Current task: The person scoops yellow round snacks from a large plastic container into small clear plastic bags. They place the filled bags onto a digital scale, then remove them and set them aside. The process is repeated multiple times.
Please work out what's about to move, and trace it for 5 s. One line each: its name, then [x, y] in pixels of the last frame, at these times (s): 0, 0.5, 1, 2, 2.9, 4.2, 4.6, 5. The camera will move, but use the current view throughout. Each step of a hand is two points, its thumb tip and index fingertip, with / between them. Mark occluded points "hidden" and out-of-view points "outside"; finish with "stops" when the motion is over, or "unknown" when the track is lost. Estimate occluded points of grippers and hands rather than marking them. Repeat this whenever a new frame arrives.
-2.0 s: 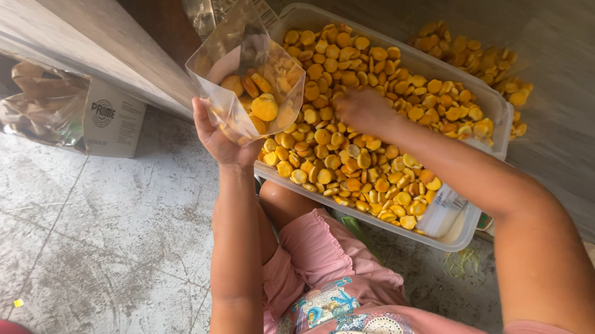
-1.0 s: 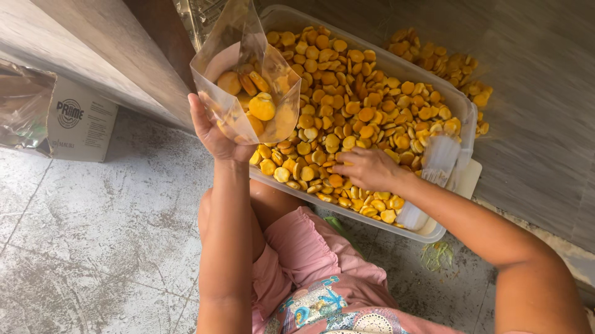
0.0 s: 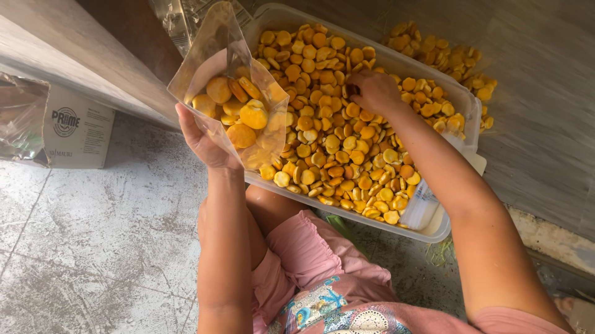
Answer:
clear plastic bag of yellow snacks: [229, 98] [241, 93] [256, 90] [256, 97] [244, 89] [254, 86] [256, 84] [248, 83]
handful of browned round snacks: [353, 90] [371, 104] [327, 141] [310, 147] [314, 80] hidden hidden hidden
left hand: [177, 109]/[208, 76] [186, 108]/[215, 78] [189, 105]/[213, 105] [186, 107]/[219, 90] [180, 109]/[211, 93] [184, 106]/[218, 85] [184, 104]/[220, 84] [181, 105]/[213, 86]
right hand: [350, 96]/[347, 80] [383, 87]/[364, 79] [316, 123]/[315, 129] [306, 156]/[309, 149] [295, 84]/[300, 72] [296, 93]/[305, 84] [296, 85]/[302, 78] [295, 89]/[299, 77]

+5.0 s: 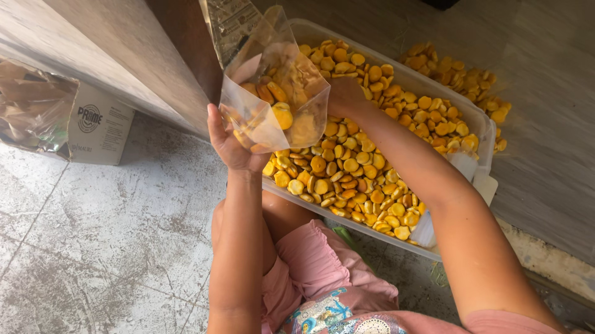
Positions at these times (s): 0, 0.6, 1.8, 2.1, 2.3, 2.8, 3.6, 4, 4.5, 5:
clear plastic bag of yellow snacks: [274, 93] [276, 96] [241, 138] [232, 149] [229, 167] [218, 190] [211, 186] [217, 190] stops
handful of browned round snacks: hidden [344, 96] [518, 258] [518, 260] [501, 253] [482, 249] [444, 228] [441, 220] [447, 215] [447, 220]
left hand: [208, 110]/[240, 94] [210, 111]/[232, 110] [213, 158]/[251, 129] [205, 165]/[249, 141] [201, 185]/[244, 158] [189, 205]/[230, 174] [184, 200]/[225, 172] [185, 201]/[230, 179] [187, 200]/[228, 181] [187, 202]/[222, 178]
right hand: [315, 101]/[320, 90] [328, 100]/[327, 89] [543, 254]/[528, 242] [545, 258]/[528, 246] [526, 249]/[508, 237] [502, 244]/[488, 233] [459, 219]/[449, 211] [457, 211]/[446, 203] [465, 204]/[452, 195] [464, 208]/[453, 199]

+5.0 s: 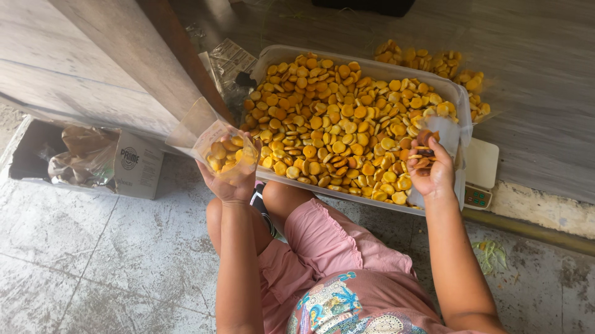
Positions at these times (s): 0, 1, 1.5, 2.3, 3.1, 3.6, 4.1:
clear plastic bag of yellow snacks: [217, 145] [217, 142] [217, 140] [227, 129] [248, 118] [264, 114] [267, 112]
handful of browned round snacks: [424, 151] [419, 156] [409, 158] [386, 162] [378, 161] [379, 157] [379, 154]
left hand: [195, 156]/[218, 134] [194, 157]/[218, 134] [192, 159]/[218, 135] [204, 152]/[225, 128] [215, 140]/[241, 116] [227, 134]/[251, 114] [227, 131]/[252, 112]
right hand: [434, 135]/[424, 132] [429, 140]/[418, 138] [417, 143]/[408, 142] [382, 158]/[384, 150] [370, 158]/[377, 149] stops

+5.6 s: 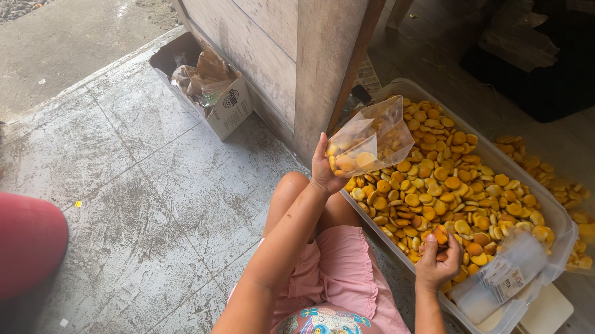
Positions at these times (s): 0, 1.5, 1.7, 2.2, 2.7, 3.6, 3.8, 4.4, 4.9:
clear plastic bag of yellow snacks: [369, 140] [343, 138] stops
left hand: [321, 132]/[355, 131] [307, 136]/[342, 133] stops
right hand: [432, 235]/[443, 229] [423, 237]/[437, 233] stops

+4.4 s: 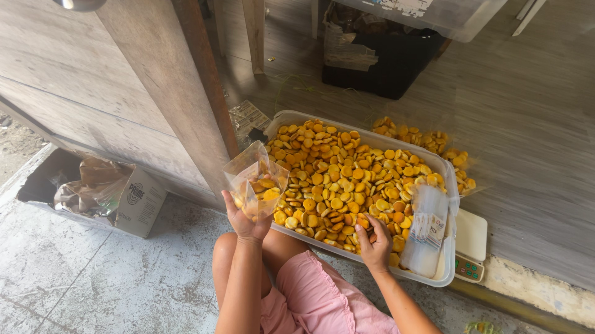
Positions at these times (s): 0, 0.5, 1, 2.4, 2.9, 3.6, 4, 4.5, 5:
clear plastic bag of yellow snacks: [257, 182] [255, 183] [252, 180] [256, 186] [257, 189] [240, 195] [231, 196] [227, 198] [225, 199]
handful of browned round snacks: [365, 225] [365, 224] [366, 224] [364, 228] [364, 231] [397, 249] [518, 247] stops
rectangular metal tray: hidden hidden hidden hidden [522, 307] [522, 307] [522, 307] [438, 274] [487, 272]
left hand: [222, 191]/[254, 179] [223, 190]/[254, 179] [221, 192]/[254, 179] [222, 196]/[254, 184] [223, 200]/[256, 188] [215, 206]/[246, 184] [206, 208]/[236, 186] [203, 209]/[230, 185] [205, 208]/[228, 190]
right hand: [358, 225]/[366, 216] [358, 225]/[366, 215] [358, 225]/[366, 215] [358, 228]/[366, 218] [358, 230]/[365, 219] [396, 251]/[399, 233] [424, 258]/[450, 236] [397, 325]/[415, 316] [442, 317]/[451, 319]

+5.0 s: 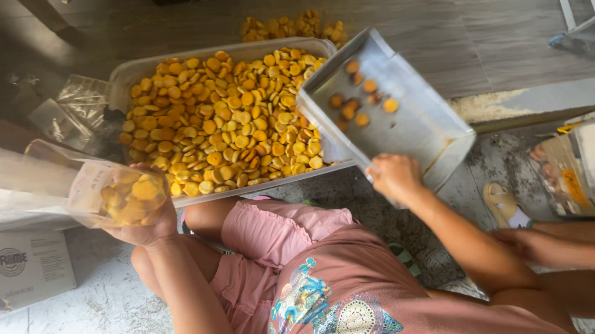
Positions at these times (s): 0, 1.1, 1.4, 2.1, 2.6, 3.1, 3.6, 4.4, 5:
clear plastic bag of yellow snacks: [104, 190] [143, 143] [175, 90] [148, 73] [162, 78] [179, 80] [195, 85] [168, 85] [179, 99]
rectangular metal tray: [386, 113] [429, 87] [415, 89] stops
handful of yellow round snacks: hidden hidden hidden [219, 103] [218, 106] [232, 78] [196, 61] hidden hidden
left hand: [86, 214]/[101, 178] [128, 156]/[157, 136] [148, 101]/[177, 78] [110, 88]/[136, 67] [115, 86]/[147, 69] [127, 89]/[161, 73] [146, 84]/[181, 72] [130, 98]/[158, 77] [154, 106]/[175, 88]
right hand: [370, 170]/[378, 168] [395, 96]/[402, 82] [293, 160]/[268, 121] [228, 123]/[203, 109] [226, 120]/[203, 107] [225, 88]/[217, 80] [207, 77]/[190, 70] [241, 146]/[234, 137] [383, 92]/[380, 93]

